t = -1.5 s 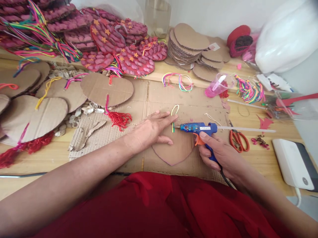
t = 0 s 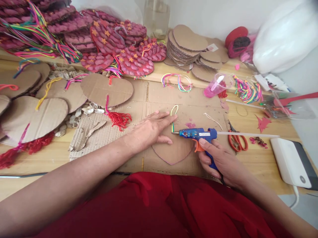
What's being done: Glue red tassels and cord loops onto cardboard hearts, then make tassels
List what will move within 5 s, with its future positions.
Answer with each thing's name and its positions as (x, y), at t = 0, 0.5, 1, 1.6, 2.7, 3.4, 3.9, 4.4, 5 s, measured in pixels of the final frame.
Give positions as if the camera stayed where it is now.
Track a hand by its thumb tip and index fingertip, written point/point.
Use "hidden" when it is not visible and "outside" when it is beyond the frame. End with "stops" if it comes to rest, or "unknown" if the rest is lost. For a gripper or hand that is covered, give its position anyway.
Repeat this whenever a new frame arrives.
right hand: (199, 138)/(203, 148) (199, 131)/(202, 142) (198, 136)/(202, 147) (199, 135)/(202, 146) (197, 133)/(200, 144) (197, 134)/(198, 142) (200, 139)/(203, 149) (196, 137)/(197, 144) (198, 133)/(199, 141)

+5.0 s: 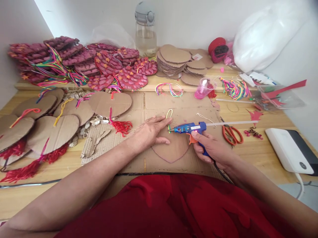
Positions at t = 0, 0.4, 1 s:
right hand: (191, 131)/(194, 138) (192, 134)/(196, 142) (196, 137)/(200, 147)

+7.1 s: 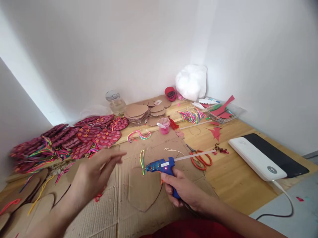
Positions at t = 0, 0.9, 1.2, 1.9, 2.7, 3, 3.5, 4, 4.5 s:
blue hot glue gun: (164, 168) (163, 172) (164, 170) (159, 189) (165, 202) (160, 212) (158, 204) (154, 195) (153, 187)
red yarn tassel: (173, 124) (176, 123) (197, 122) outside outside outside outside outside outside
left hand: (121, 160)/(126, 154) (172, 116)/(174, 118) (182, 118)/(184, 119) (148, 234)/(157, 228) outside outside/(136, 227) outside outside outside
right hand: (161, 173)/(164, 177) (159, 178)/(159, 179) (160, 176)/(159, 178) (145, 216)/(146, 197) (143, 232)/(151, 215) outside/(146, 229) (137, 232)/(145, 215) (139, 223)/(147, 212) (141, 212)/(147, 202)

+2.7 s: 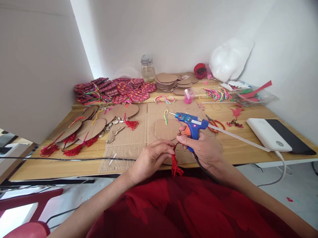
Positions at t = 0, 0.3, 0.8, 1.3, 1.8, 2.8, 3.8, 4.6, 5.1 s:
blue hot glue gun: (194, 124) (192, 123) (189, 122) (182, 124) (180, 123) (193, 127) (204, 112) (190, 130) (189, 129)
red yarn tassel: (176, 167) (171, 151) (173, 155) (171, 155) (168, 155) (165, 155) (166, 148) (165, 146) (164, 145)
left hand: (170, 153)/(175, 153) (169, 139)/(171, 133) (177, 146)/(170, 144) (174, 149)/(176, 146) (169, 150)/(176, 150) (161, 142)/(165, 144) (162, 135)/(166, 137) stops
right hand: (176, 134)/(180, 131) (174, 138)/(178, 133) (173, 133)/(177, 129) (170, 135)/(174, 134) (170, 134)/(173, 132) (186, 133)/(188, 136) (199, 120)/(201, 124) (187, 133)/(192, 142) (185, 134)/(194, 143)

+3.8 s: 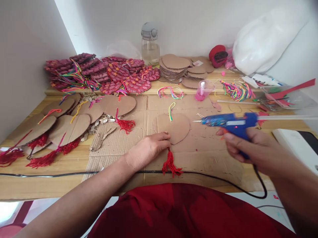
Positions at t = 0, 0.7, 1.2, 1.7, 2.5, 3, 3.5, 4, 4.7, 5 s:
blue hot glue gun: (234, 124) (206, 142) (204, 142) (204, 142) (204, 143) (204, 143) (204, 141) (203, 142) (201, 141) (200, 140)
right hand: (225, 135)/(224, 138) (202, 148)/(206, 160) (200, 149)/(210, 164) unknown

